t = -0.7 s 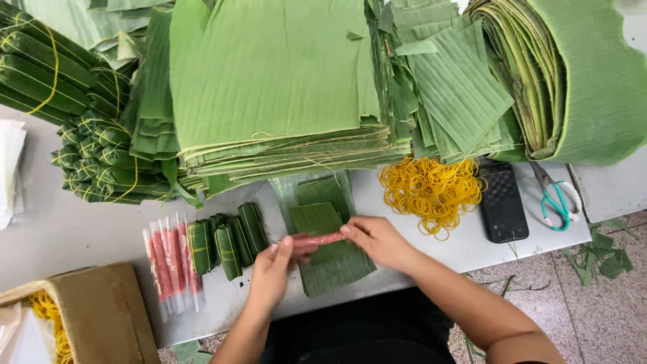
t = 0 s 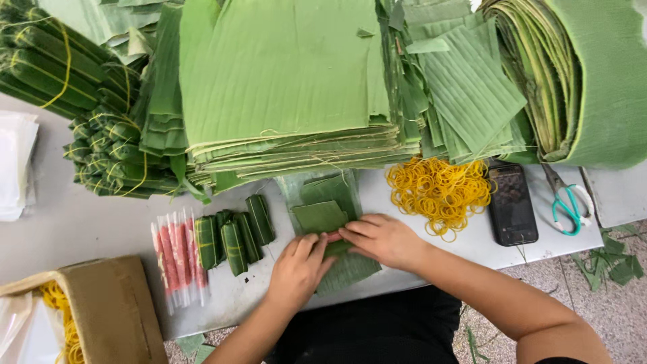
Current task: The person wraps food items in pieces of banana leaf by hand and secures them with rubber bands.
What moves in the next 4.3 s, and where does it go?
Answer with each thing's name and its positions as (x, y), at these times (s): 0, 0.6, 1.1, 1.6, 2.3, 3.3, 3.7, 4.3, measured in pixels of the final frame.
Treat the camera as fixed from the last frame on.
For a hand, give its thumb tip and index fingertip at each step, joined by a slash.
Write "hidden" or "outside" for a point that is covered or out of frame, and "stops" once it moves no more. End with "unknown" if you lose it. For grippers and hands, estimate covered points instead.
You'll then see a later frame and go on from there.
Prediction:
small banana leaf piece: (320, 219) (324, 214) (317, 208) (331, 237) (330, 234) hidden hidden hidden
banana leaf wrapper: (339, 258) (339, 258) (339, 258) (339, 258) (313, 232) (303, 216) (303, 249) (315, 269)
left hand: (330, 259)/(323, 236) (323, 230)/(315, 218) (337, 295)/(333, 271) (324, 244)/(321, 237) (323, 240)/(320, 230) (319, 219)/(305, 193) (340, 254)/(341, 227) (337, 272)/(334, 251)
right hand: (353, 252)/(342, 230) (336, 227)/(333, 211) (333, 223)/(326, 203) (339, 248)/(337, 235) (334, 243)/(333, 225) (337, 217)/(331, 186) (340, 232)/(325, 212) (344, 253)/(340, 249)

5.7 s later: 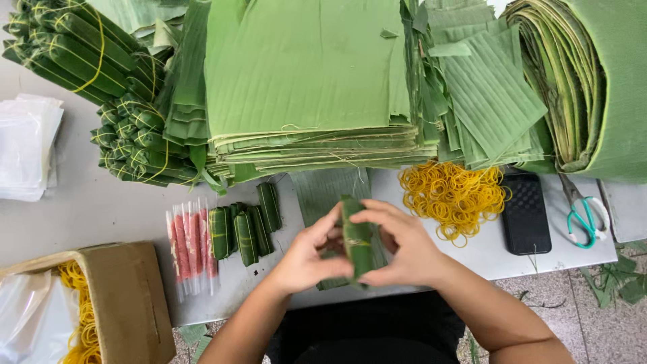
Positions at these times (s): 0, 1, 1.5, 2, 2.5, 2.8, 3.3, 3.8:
banana leaf wrapper: (357, 241) (357, 252) (365, 249) (370, 249) (355, 242) (358, 245) (355, 242) (333, 228)
yellow rubber band: hidden hidden hidden hidden hidden (417, 188) (369, 229) (334, 224)
left hand: (353, 273)/(349, 208) (342, 248)/(374, 250) (354, 277)/(362, 221) (376, 278)/(362, 212) (361, 277)/(341, 209) (360, 280)/(347, 208) (349, 276)/(338, 207) (324, 246)/(343, 205)
right hand: (366, 277)/(359, 217) (340, 263)/(342, 241) (375, 226)/(363, 221) (376, 220)/(361, 219) (414, 183)/(417, 176) (413, 192)/(414, 184) (375, 227)/(374, 224) (341, 271)/(346, 256)

